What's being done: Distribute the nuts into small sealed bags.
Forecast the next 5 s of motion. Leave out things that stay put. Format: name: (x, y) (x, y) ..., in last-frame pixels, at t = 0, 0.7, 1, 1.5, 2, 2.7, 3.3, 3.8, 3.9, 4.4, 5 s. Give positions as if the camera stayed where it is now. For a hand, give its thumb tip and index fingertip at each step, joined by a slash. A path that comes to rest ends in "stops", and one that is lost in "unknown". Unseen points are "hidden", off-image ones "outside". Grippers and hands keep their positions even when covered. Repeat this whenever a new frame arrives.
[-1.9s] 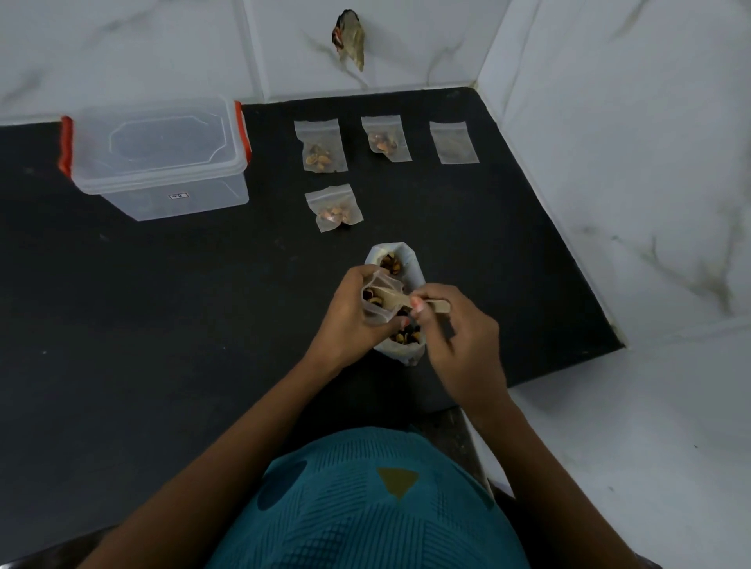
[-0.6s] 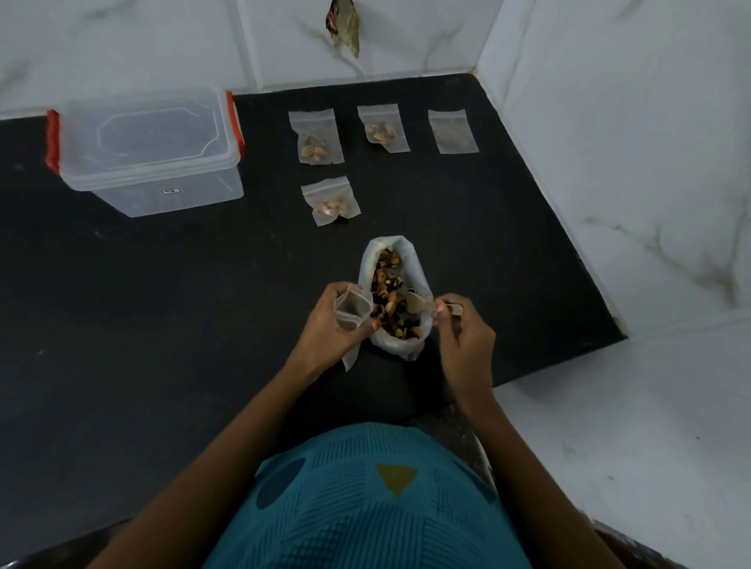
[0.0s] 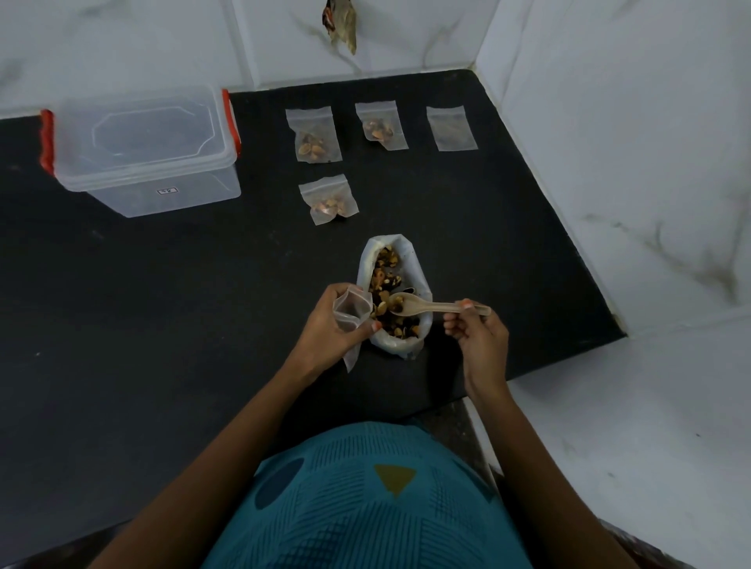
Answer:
wooden spoon: (437, 307) (429, 304) (426, 307) (427, 311) (456, 302) (423, 285) (432, 277) (430, 289) (419, 284) (435, 307) (429, 304)
small clear zip bag: (353, 317) (354, 317) (355, 317) (354, 318) (357, 314) (380, 290) (373, 287) (343, 308) (344, 311) (350, 312) (353, 315)
left hand: (376, 322)/(361, 288) (377, 322)/(362, 287) (377, 322)/(363, 287) (379, 323)/(364, 289) (381, 327)/(363, 285) (410, 306)/(390, 261) (401, 299)/(380, 256) (369, 311)/(350, 275) (369, 315)/(352, 281) (373, 318)/(357, 283) (376, 319)/(360, 285)
right hand: (465, 303)/(456, 302) (449, 298)/(439, 298) (445, 303)/(437, 300) (453, 305)/(445, 304) (488, 298)/(482, 295) (432, 284)/(422, 270) (455, 274)/(448, 263) (441, 293)/(437, 281) (430, 290)/(424, 281) (452, 313)/(440, 302) (449, 297)/(438, 298)

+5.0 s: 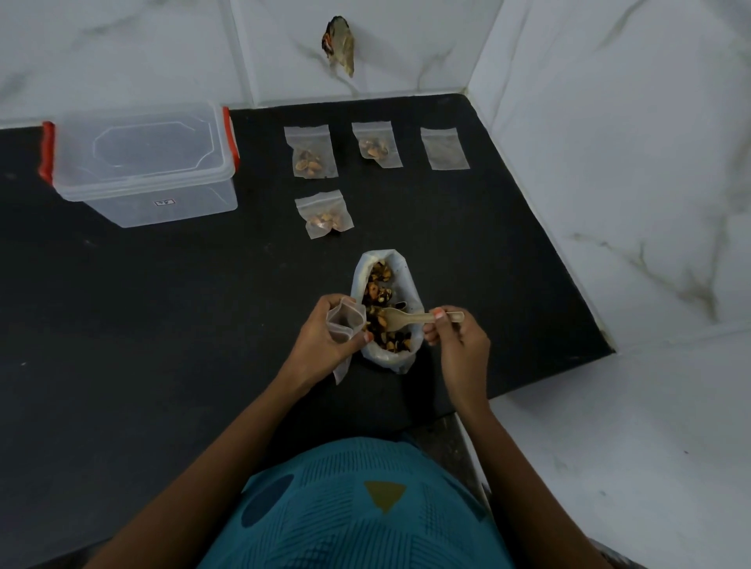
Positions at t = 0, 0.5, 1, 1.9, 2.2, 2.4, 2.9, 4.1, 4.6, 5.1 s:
wooden spoon: (421, 318) (427, 320) (433, 321) (417, 312) (427, 313) (434, 314) (439, 313) (416, 317) (433, 315) (428, 315)
small clear zip bag: (345, 327) (345, 327) (345, 326) (346, 326) (345, 326) (343, 326) (353, 307) (347, 322) stops
left hand: (368, 332)/(353, 298) (368, 334)/(356, 299) (369, 332)/(355, 297) (369, 334)/(358, 298) (369, 334)/(356, 298) (368, 334)/(354, 298) (372, 323)/(357, 280) (370, 330)/(354, 292) stops
right hand: (440, 311)/(429, 312) (453, 316)/(444, 315) (460, 314)/(451, 314) (437, 307)/(426, 309) (452, 310)/(442, 309) (461, 311)/(451, 310) (467, 309)/(456, 306) (437, 312)/(428, 312) (458, 311)/(448, 309) (452, 311)/(442, 312)

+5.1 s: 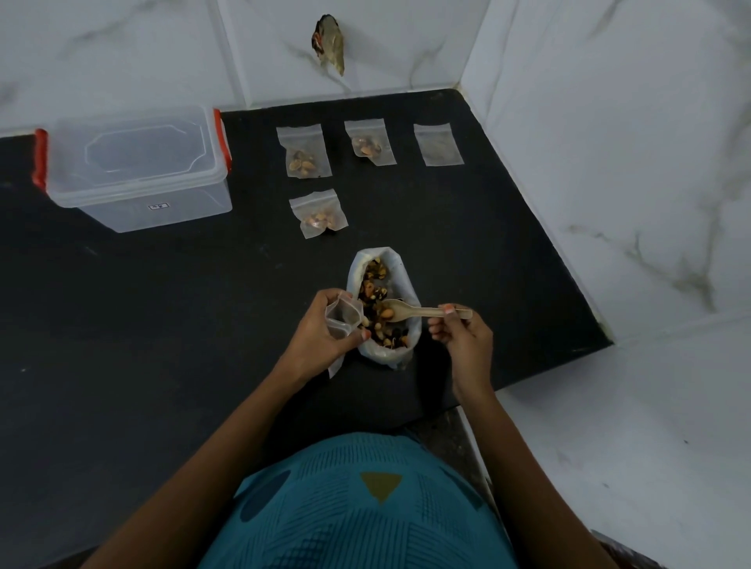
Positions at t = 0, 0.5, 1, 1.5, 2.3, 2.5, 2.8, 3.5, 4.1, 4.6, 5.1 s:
wooden spoon: (424, 312) (417, 308) (436, 298) (390, 293) (397, 302) (390, 308) (415, 285) (382, 310) (398, 315) (389, 310) (425, 280)
small clear zip bag: (343, 321) (343, 322) (349, 317) (362, 290) (364, 288) (362, 288) (358, 285) (356, 278) (350, 277) (353, 279) (356, 279)
left hand: (366, 330)/(352, 293) (367, 329)/(352, 292) (370, 327)/(354, 286) (390, 307)/(367, 266) (390, 301)/(371, 262) (384, 301)/(372, 260) (388, 292)/(366, 257) (377, 288)/(364, 253) (377, 282)/(360, 252) (377, 289)/(364, 256) (383, 285)/(363, 254)
right hand: (447, 308)/(438, 308) (440, 304)/(429, 305) (468, 294)/(459, 290) (402, 299)/(393, 280) (417, 317)/(407, 299) (409, 329)/(397, 306) (447, 290)/(436, 278) (405, 339)/(395, 316) (425, 339)/(413, 319) (417, 340)/(404, 311) (459, 296)/(441, 280)

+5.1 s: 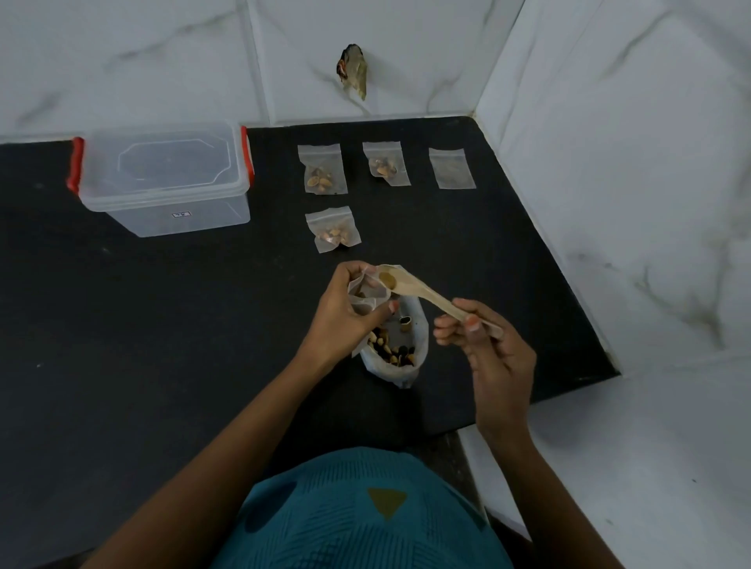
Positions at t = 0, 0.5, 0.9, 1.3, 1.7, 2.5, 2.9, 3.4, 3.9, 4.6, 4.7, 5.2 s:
wooden spoon: (438, 300) (396, 336) (406, 338) (419, 319) (417, 315) (428, 339) (426, 346) stops
small clear zip bag: (367, 294) (370, 292) (366, 289) (366, 293) (368, 295) (355, 307) (367, 310) (376, 309) (394, 305) (401, 300) (402, 298) (398, 302)
left hand: (394, 302)/(376, 271) (393, 301)/(381, 274) (388, 296)/(373, 267) (391, 299)/(375, 267) (393, 304)/(376, 269) (379, 319)/(362, 279) (395, 327)/(375, 284) (402, 342)/(383, 277) (369, 274)/(382, 272) (372, 266)/(383, 257) (387, 274)/(386, 250) (403, 282)/(403, 267)
right hand: (469, 317)/(452, 301) (418, 363)/(403, 338) (429, 364)/(419, 341) (440, 349)/(433, 323) (447, 330)/(433, 310) (446, 340)/(438, 334) (439, 334)/(443, 326) (387, 320)/(389, 312) (406, 298)/(418, 296) (418, 283)/(422, 262) (421, 281)/(423, 265) (421, 277)/(416, 271)

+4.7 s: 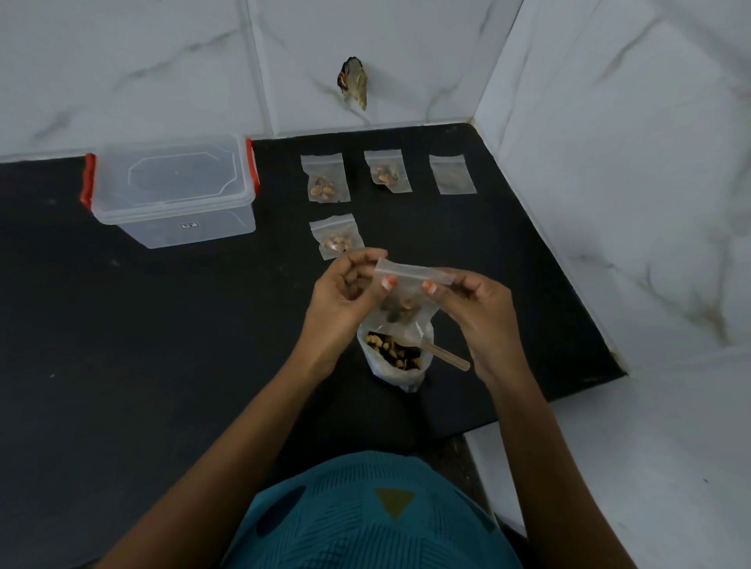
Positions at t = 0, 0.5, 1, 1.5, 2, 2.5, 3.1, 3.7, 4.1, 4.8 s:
small clear zip bag: (407, 302) (403, 306) (400, 301) (412, 307) (414, 313) (408, 289) (417, 229) (403, 225) stops
left hand: (392, 278)/(391, 255) (407, 285)/(407, 271) (404, 278)/(406, 270) (403, 284)/(407, 275) (402, 284)/(409, 283) (382, 259)/(394, 265) (390, 203)/(402, 207) (388, 223)/(372, 195) (440, 177)/(435, 168) (448, 172)/(438, 173)
right hand: (425, 284)/(427, 269) (425, 280)/(420, 275) (421, 283)/(418, 269) (428, 284)/(423, 278) (411, 287)/(406, 275) (433, 269)/(428, 261) (438, 208)/(430, 204) (417, 210)/(423, 199) (462, 175)/(467, 169) (467, 174)/(472, 167)

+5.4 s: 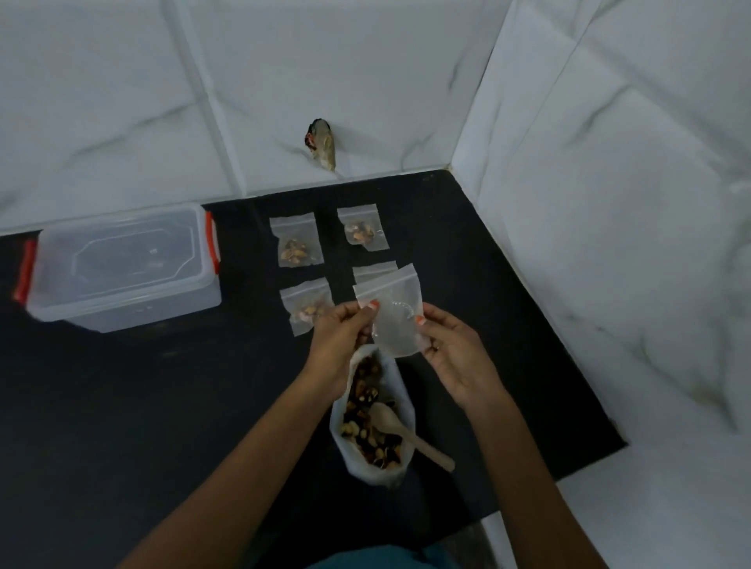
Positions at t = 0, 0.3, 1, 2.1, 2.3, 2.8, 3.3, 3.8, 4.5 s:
small clear zip bag: (392, 310) (366, 394) (337, 425) (345, 426) (348, 421) (345, 427) (335, 423) (319, 431) (308, 436)
left hand: (379, 305)/(387, 309) (344, 372)/(350, 368) (334, 411)/(330, 414) (323, 430)/(312, 419) (330, 426)/(331, 407) (351, 446)/(354, 401) (369, 439)/(334, 380) (359, 436)/(326, 393) (341, 443)/(319, 405)
right hand: (414, 322)/(410, 305) (388, 374)/(383, 361) (346, 415)/(342, 414) (364, 403)/(357, 397) (366, 408)/(348, 395) (341, 429)/(349, 375) (322, 427)/(328, 395) (357, 416)/(358, 411) (419, 428)/(416, 419)

